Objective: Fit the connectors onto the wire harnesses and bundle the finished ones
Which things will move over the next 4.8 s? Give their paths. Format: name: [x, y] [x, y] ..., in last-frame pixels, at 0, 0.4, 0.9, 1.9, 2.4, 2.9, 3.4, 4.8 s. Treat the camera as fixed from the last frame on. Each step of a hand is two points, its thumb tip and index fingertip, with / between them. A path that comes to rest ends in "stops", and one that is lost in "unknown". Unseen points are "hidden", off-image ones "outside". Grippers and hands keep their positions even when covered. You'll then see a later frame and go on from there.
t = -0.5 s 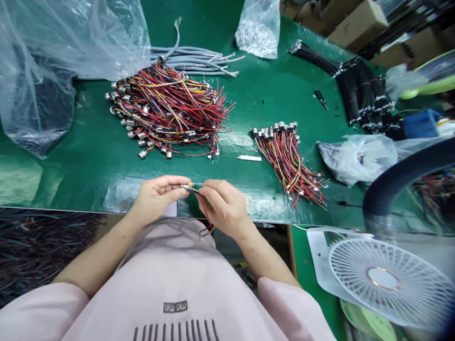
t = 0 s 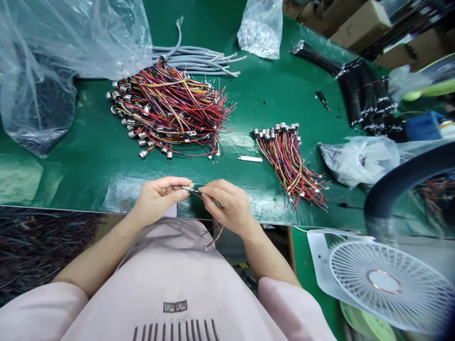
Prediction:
right hand: [205, 194]/[198, 194] [199, 196]/[195, 196] [200, 194]/[198, 201] [212, 199]/[203, 203] [210, 200]/[206, 204] [213, 197]/[202, 202] [204, 204]/[200, 207] [201, 194]/[198, 201]

